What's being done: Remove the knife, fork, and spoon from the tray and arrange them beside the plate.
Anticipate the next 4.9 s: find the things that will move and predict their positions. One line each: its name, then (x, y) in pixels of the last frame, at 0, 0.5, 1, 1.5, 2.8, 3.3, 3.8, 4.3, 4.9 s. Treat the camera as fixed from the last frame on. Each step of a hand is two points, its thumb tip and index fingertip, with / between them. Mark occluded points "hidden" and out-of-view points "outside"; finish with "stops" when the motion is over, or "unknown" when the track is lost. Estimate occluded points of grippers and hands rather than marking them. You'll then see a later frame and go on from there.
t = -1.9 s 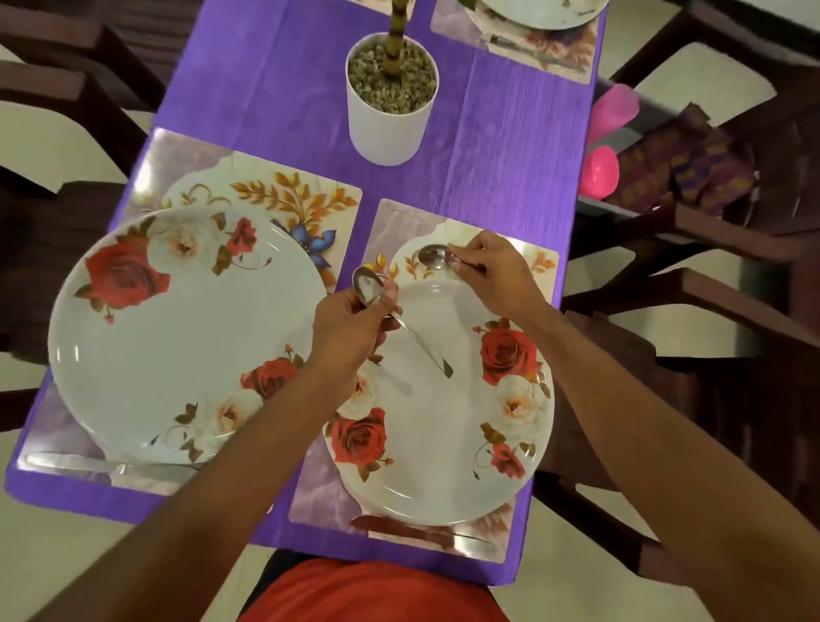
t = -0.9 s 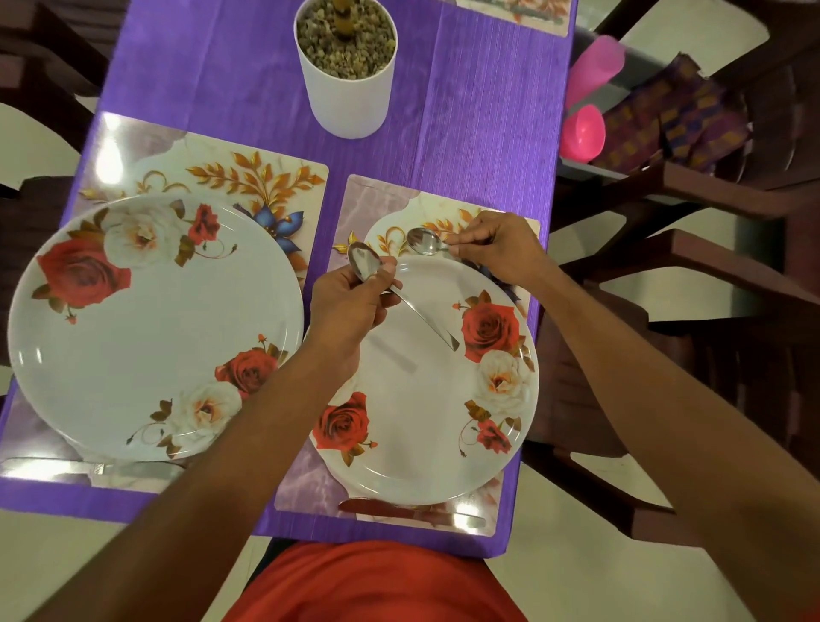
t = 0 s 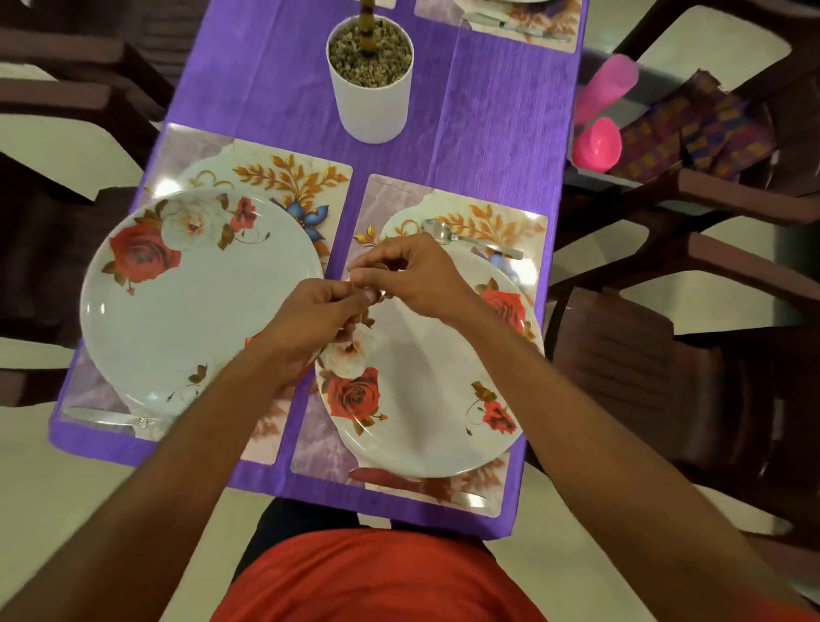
steel spoon: (372, 295) (212, 176) (212, 171) (216, 176) hidden hidden hidden hidden hidden
left hand: (371, 292)/(377, 308) (155, 180)/(157, 174) (161, 161)/(164, 156) (167, 165)/(170, 159) (466, 421)/(478, 427) outside outside outside outside
right hand: (359, 275)/(356, 269) (267, 169)/(263, 166) (256, 169)/(257, 165) (248, 170)/(258, 166) (601, 488)/(595, 482) outside outside outside outside

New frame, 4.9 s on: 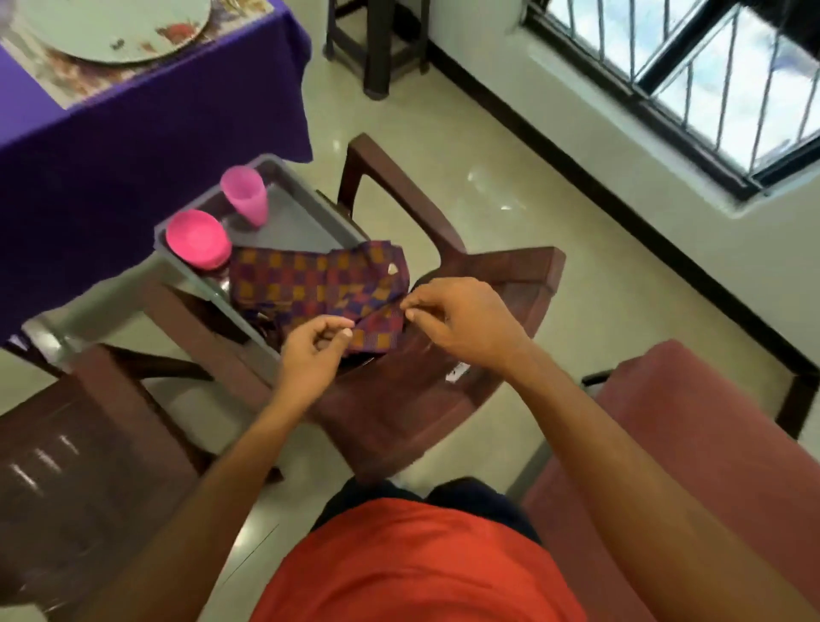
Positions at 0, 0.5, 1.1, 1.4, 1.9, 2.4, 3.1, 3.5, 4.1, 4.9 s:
steel fork: hidden hidden hidden (222, 278) (222, 278) (222, 278) (210, 270) (213, 273) (224, 277) (368, 160)
stack of bright pink bowls: (199, 239) (199, 239) (199, 239) (199, 239) (199, 239) (199, 239) (216, 223) stops
left hand: (347, 333)/(353, 331) (330, 320)/(328, 320) (247, 301)/(230, 302) (246, 304)/(232, 303) (243, 313)/(221, 314) (230, 308)/(215, 302) (228, 308)/(214, 299) (230, 306)/(217, 296) (221, 297)/(237, 297) (361, 146)/(365, 137)
right hand: (411, 310)/(403, 309) (376, 287)/(368, 288) (262, 293)/(227, 292) (262, 301)/(246, 304) (265, 290)/(234, 299) (261, 288)/(250, 291) (217, 275)/(223, 271) (219, 282)/(219, 269) (232, 284)/(237, 286) (373, 137)/(364, 124)

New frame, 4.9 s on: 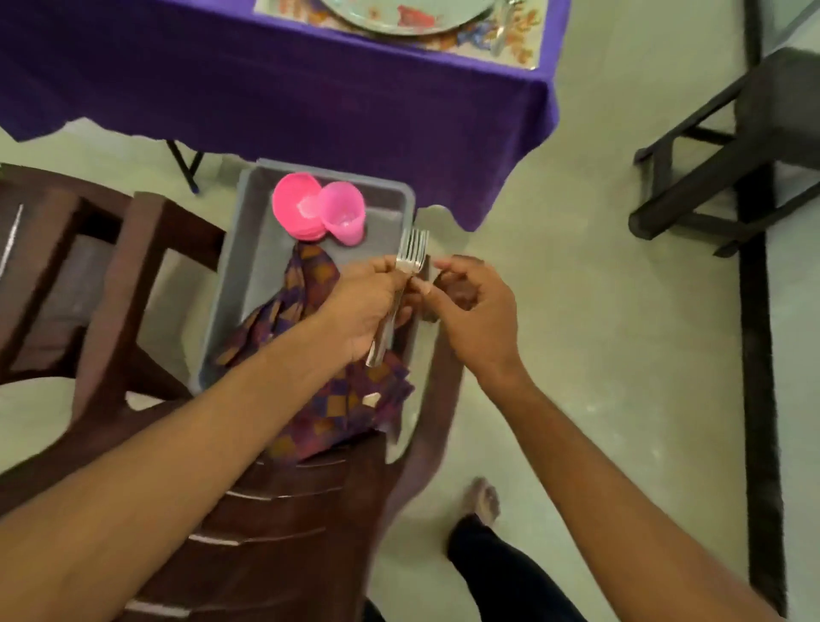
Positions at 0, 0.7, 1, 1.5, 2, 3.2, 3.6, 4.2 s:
steel fork: hidden (560, 121) (561, 31) (546, 6) (539, 15) hidden hidden (539, 15)
steel fork: (396, 298) (529, 143) (513, 44) (500, 13) (503, 4) outside outside outside
left hand: (410, 276)/(420, 273) (545, 111)/(538, 111) (527, 2)/(518, 6) outside outside outside outside outside
right hand: (420, 284)/(428, 261) (565, 85)/(562, 82) outside outside outside outside outside outside

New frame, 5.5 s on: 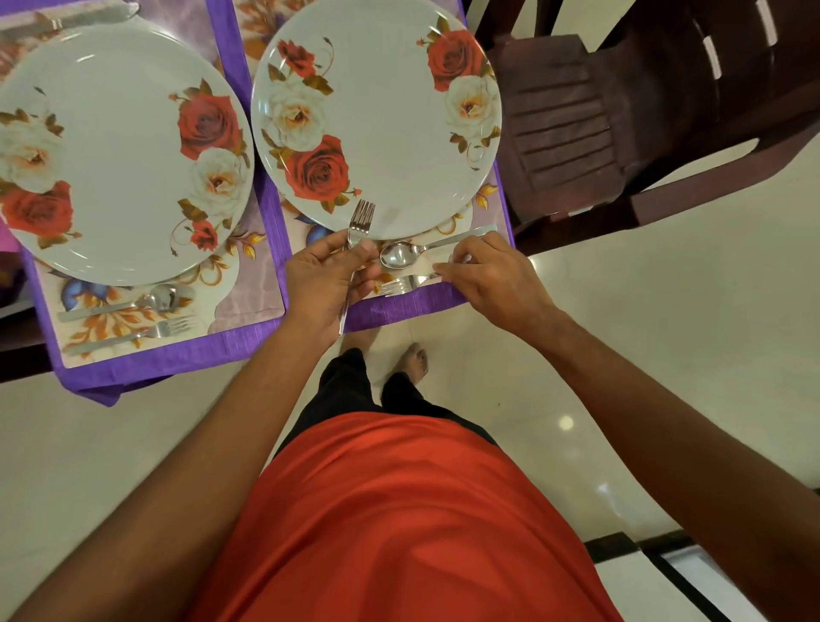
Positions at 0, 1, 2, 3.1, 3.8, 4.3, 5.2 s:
steel fork: (351, 269) (348, 263) outside outside outside outside outside
left hand: (371, 244)/(362, 236) (355, 236)/(359, 234) outside outside outside outside outside
right hand: (451, 301)/(444, 266) (451, 262)/(454, 246) outside outside outside outside outside

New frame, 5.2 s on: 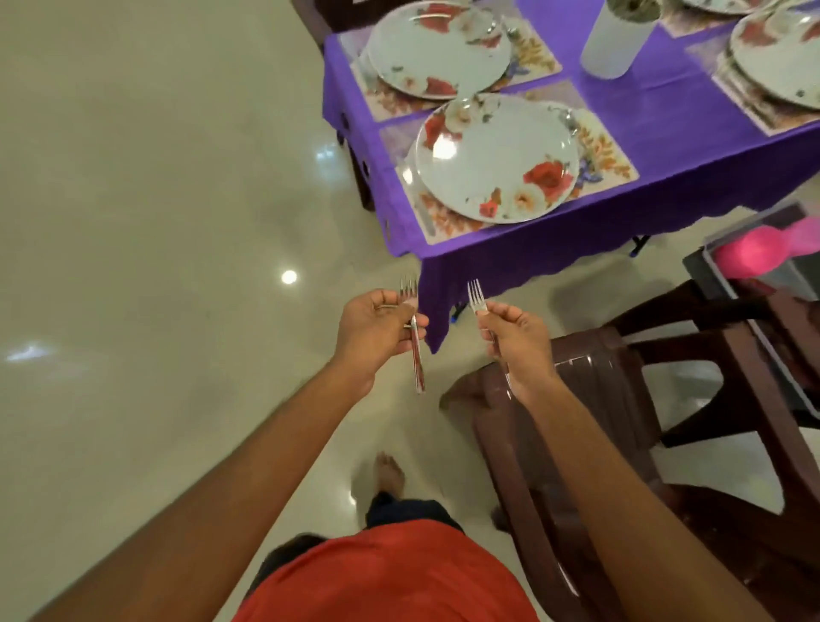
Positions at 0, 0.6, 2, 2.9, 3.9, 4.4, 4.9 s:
steel fork: (489, 327) (585, 172) (596, 141) (607, 155) stops
steel fork: (414, 333) (496, 136) (549, 109) outside (511, 15) stops
left hand: (413, 301)/(413, 305) (504, 119)/(500, 121) (555, 91)/(554, 98) outside outside outside (506, 38)/(511, 38)
right hand: (477, 315)/(476, 309) (584, 165)/(578, 164) (613, 107)/(609, 112) (538, 24)/(542, 14) (529, 23)/(532, 29) (532, 14)/(532, 20) (526, 83)/(521, 79)

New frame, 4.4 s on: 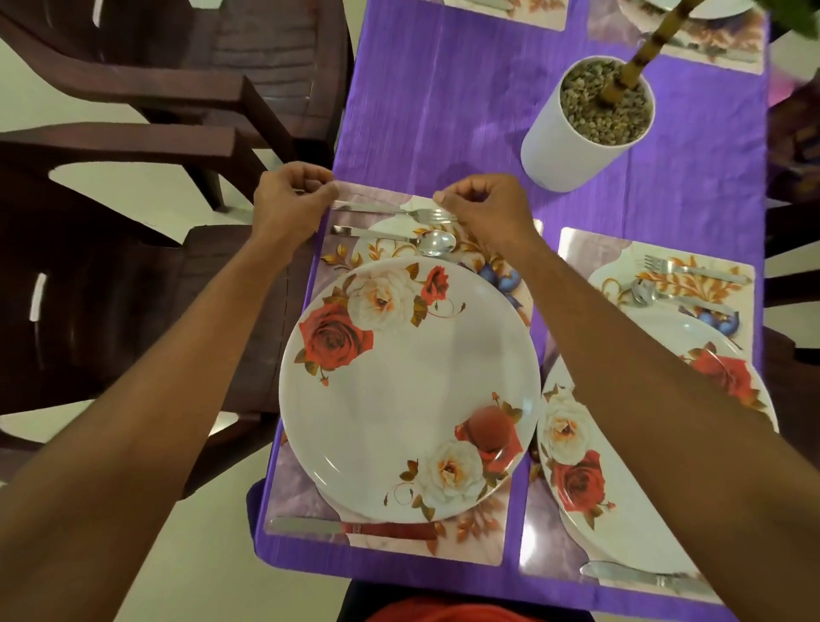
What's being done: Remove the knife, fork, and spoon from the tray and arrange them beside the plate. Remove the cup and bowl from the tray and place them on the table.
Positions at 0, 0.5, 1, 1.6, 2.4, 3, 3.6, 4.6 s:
stack of light pink cups: (760, 94) (760, 94) (760, 94) (760, 94) (760, 94) (760, 94) (760, 94) outside
left hand: (338, 182)/(331, 181) (545, 329)/(559, 327) outside outside outside outside outside outside
right hand: (437, 197)/(442, 201) (672, 378)/(666, 384) outside outside outside outside outside outside

